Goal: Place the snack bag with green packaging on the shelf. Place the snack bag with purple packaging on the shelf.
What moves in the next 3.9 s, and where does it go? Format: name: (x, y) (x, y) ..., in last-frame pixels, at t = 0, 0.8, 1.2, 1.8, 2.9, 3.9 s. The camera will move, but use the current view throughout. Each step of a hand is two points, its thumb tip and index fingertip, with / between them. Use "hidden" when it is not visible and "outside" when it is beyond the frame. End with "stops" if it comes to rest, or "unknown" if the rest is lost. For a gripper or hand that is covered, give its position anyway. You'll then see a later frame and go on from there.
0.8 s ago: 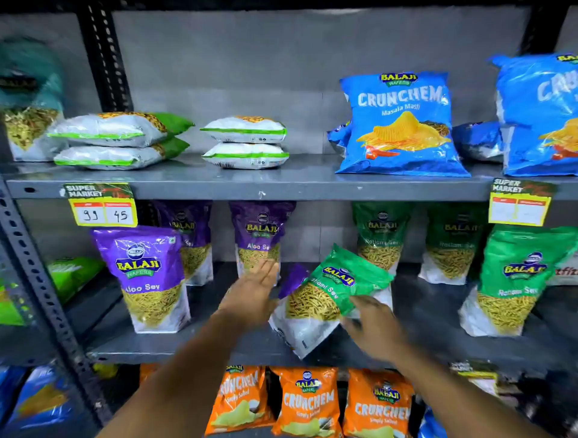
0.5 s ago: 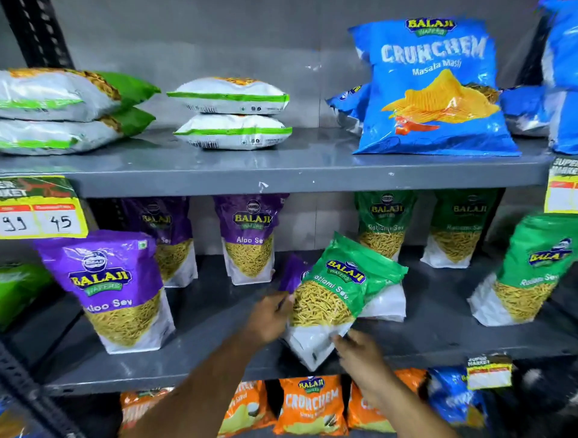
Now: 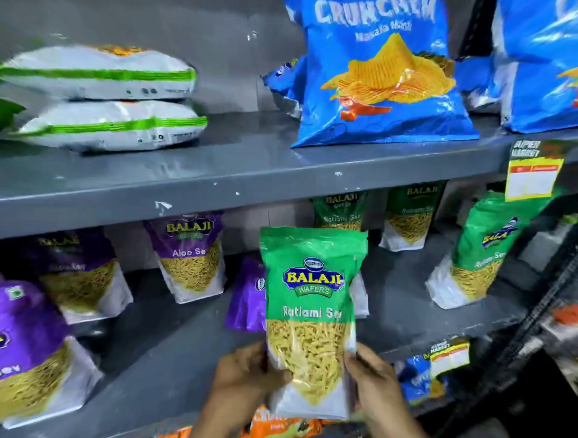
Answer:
green Ratlami Sev snack bag: (312, 321) (403, 271) (399, 271) (410, 270) stops
purple Aloo Sev snack bag: (253, 294) (253, 294) (253, 294) (278, 295) (267, 285) (222, 283)
left hand: (294, 390)/(294, 361) (410, 317)/(400, 291) (404, 319)/(388, 293) (316, 322)/(326, 322) (241, 310)/(247, 311) (175, 327)/(186, 311)
right hand: (336, 354)/(330, 348) (431, 287)/(419, 274) (440, 293)/(430, 279) (309, 268)/(300, 259) (299, 284)/(301, 299) (247, 313)/(249, 297)

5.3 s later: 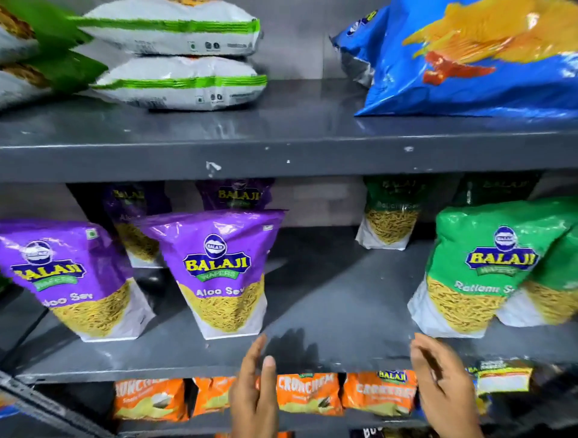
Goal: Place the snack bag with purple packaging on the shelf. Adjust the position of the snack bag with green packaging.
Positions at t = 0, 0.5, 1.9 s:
green Ratlami Sev snack bag: (483, 271) (464, 267) (416, 261)
left hand: (280, 356)/(278, 333) (440, 303)/(435, 295) (400, 304)/(397, 289)
right hand: (427, 349)/(422, 334) (492, 313)/(491, 291) (451, 309)/(447, 286)

